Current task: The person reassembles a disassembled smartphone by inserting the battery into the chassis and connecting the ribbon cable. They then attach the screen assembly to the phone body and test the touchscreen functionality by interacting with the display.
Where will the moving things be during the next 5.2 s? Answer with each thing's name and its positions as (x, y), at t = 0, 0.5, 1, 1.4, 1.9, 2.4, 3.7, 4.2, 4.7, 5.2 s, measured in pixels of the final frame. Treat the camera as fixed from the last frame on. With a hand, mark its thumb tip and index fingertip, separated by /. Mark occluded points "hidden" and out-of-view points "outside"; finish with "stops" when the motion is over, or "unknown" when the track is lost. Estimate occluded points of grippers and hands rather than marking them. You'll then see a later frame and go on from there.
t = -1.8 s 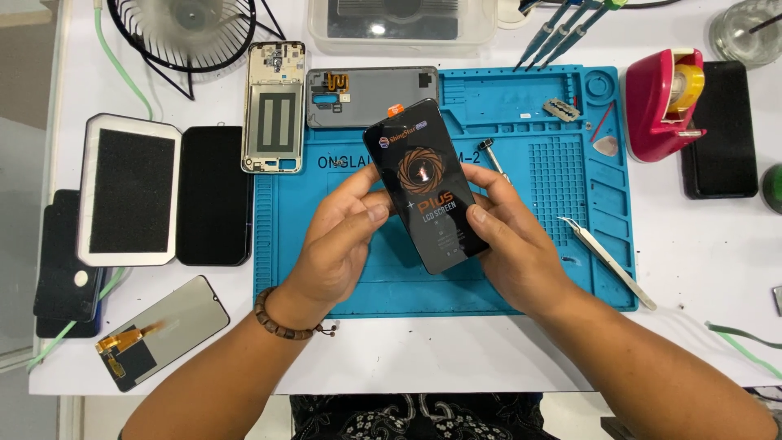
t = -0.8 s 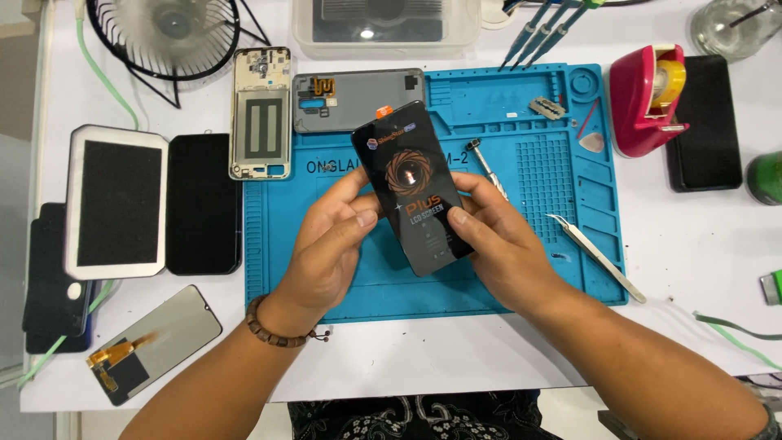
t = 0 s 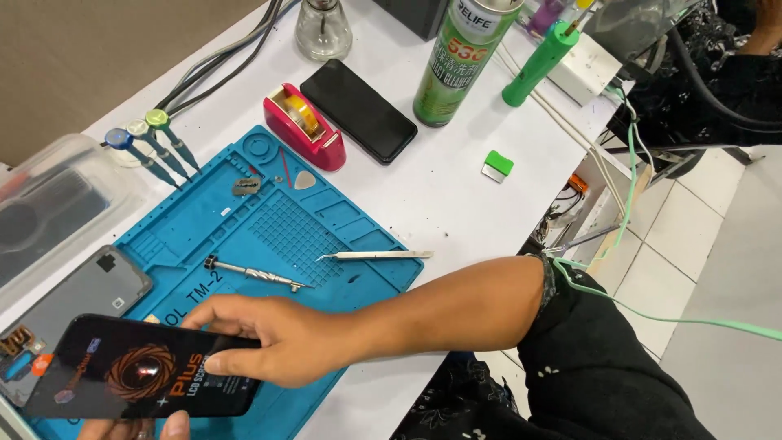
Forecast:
black smartphone with printed screen film: (149, 372) (156, 367) (156, 377) (158, 385) (157, 390) (155, 394) (132, 394) (137, 393) (82, 428) (87, 428)
right hand: (212, 361)/(185, 330) (213, 359)/(184, 332) (211, 362)/(188, 347) (205, 398)/(178, 360) (200, 383)/(165, 357) (198, 382)/(165, 356) (201, 390)/(153, 346) (200, 396)/(145, 335) (190, 371)/(156, 332) outside

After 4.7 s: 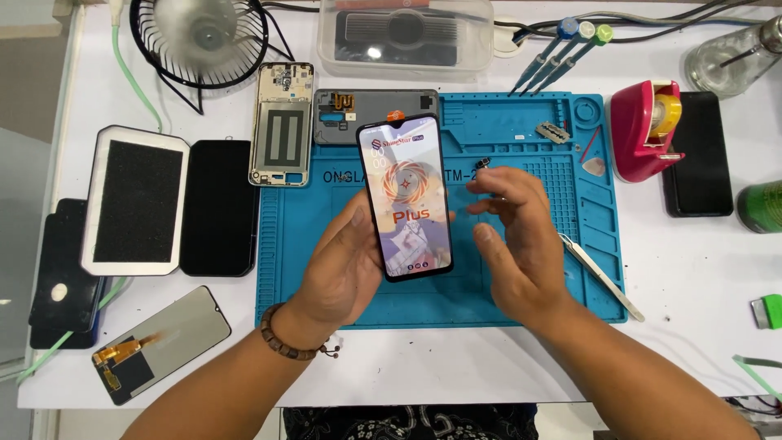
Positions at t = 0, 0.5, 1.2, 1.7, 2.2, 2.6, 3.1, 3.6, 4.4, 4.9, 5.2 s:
black smartphone with printed screen film: (407, 197) (401, 199) (424, 214) (409, 202) (428, 217) (420, 210) (418, 209) (409, 201) (404, 198) (407, 199) (411, 201)
left hand: (365, 213)/(413, 174) (361, 209)/(400, 168) (384, 222)/(422, 183) (368, 211)/(411, 172) (389, 224)/(423, 186) (379, 217)/(419, 180) (376, 219)/(423, 188) (371, 214)/(412, 180) (369, 216)/(407, 174) (373, 218)/(412, 178) (375, 224)/(411, 183)
right hand: (482, 226)/(483, 179) (426, 318)/(411, 273) (460, 251)/(463, 194) (432, 304)/(417, 269) (444, 256)/(440, 201) (451, 255)/(455, 197) (449, 256)/(458, 200) (441, 257)/(458, 197) (428, 266)/(452, 197) (434, 259)/(455, 196) (424, 274)/(429, 226)

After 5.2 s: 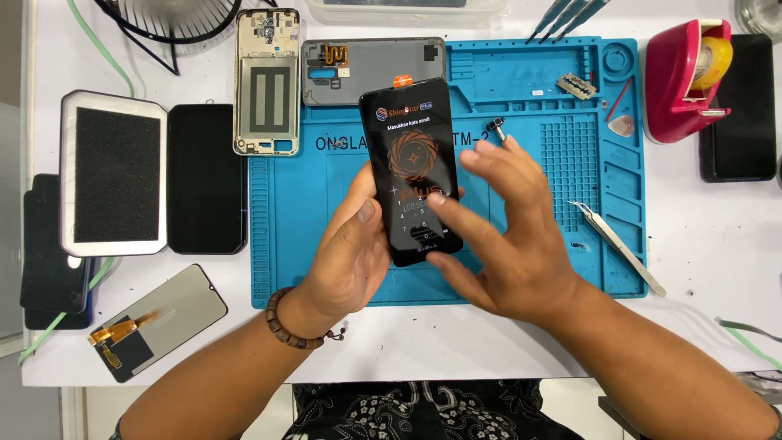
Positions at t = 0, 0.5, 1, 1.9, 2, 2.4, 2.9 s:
right hand: (429, 255)/(434, 201) (421, 284)/(416, 202) (421, 271)/(420, 199) (438, 246)/(451, 183) (440, 248)/(459, 184) (415, 292)/(403, 219) (435, 277)/(442, 210)

